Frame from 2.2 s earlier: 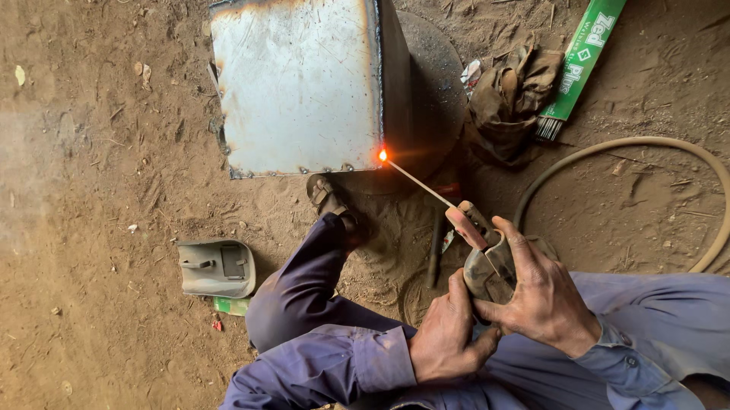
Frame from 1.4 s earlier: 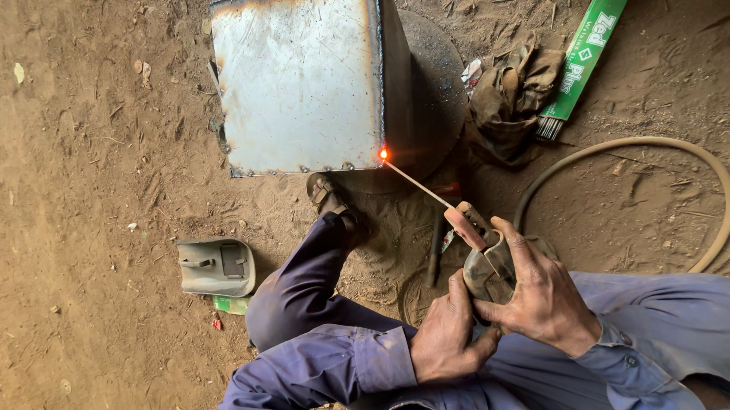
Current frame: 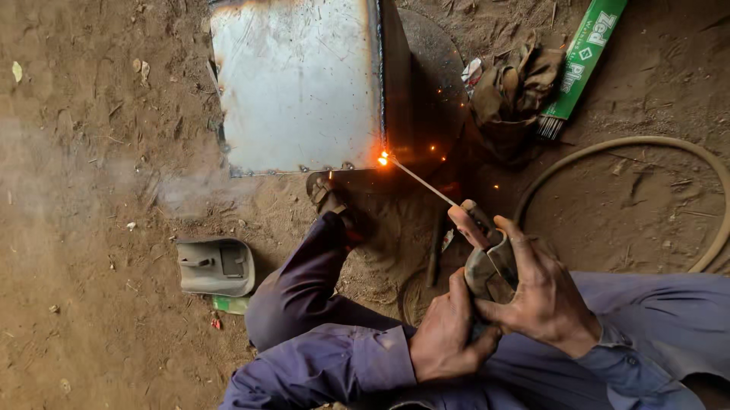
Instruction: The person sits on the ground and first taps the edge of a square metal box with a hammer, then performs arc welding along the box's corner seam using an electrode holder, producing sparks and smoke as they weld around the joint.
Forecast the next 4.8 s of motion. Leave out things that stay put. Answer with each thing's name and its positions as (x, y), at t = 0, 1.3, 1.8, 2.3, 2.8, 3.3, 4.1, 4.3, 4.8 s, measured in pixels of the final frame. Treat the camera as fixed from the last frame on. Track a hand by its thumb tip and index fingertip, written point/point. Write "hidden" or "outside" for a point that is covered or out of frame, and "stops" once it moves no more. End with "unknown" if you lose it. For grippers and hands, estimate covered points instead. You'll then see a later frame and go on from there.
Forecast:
left hand: (497, 331)/(474, 275) (495, 334)/(471, 282) (495, 332)/(477, 272) (496, 332)/(476, 276) (495, 332)/(476, 276) (495, 332)/(474, 277) (490, 330)/(468, 262) (493, 329)/(472, 272) (495, 329)/(474, 278)
right hand: (474, 302)/(505, 215) (472, 297)/(500, 219) (476, 299)/(507, 215) (477, 301)/(504, 215) (470, 300)/(500, 216) (474, 299)/(500, 213) (468, 284)/(496, 220) (475, 292)/(490, 233) (474, 298)/(502, 213)

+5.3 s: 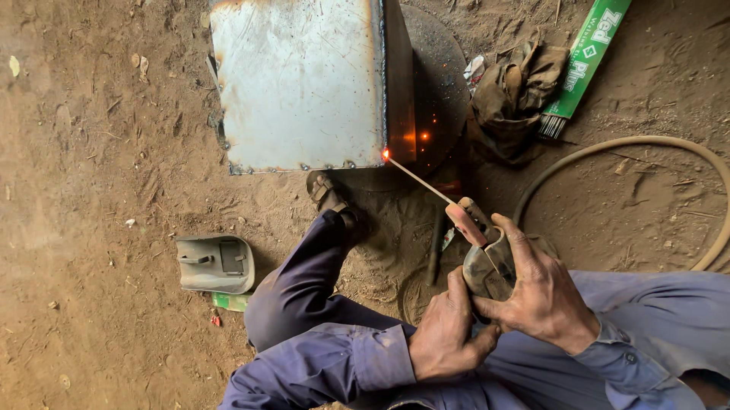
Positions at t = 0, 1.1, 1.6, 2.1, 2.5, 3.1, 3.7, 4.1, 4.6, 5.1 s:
red-jawed electrode holder with welding rod: (482, 244) (484, 243) (484, 244) (481, 241) (480, 241) (482, 240) (492, 212) (501, 173) (561, 119) (618, 128)
left hand: (496, 329)/(473, 280) (496, 329)/(476, 276) (494, 330)/(475, 275) (494, 327)/(471, 268) (493, 327)/(470, 266) (488, 326)/(472, 266) (495, 288)/(474, 238) (501, 238)/(478, 197) (550, 184)/(529, 155) (595, 186)/(573, 168)
right hand: (476, 299)/(501, 213) (477, 298)/(503, 214) (474, 298)/(503, 212) (475, 296)/(500, 211) (471, 297)/(498, 211) (467, 291)/(489, 223) (486, 252)/(516, 184) (506, 211)/(529, 148) (546, 164)/(543, 144) (593, 174)/(586, 145)

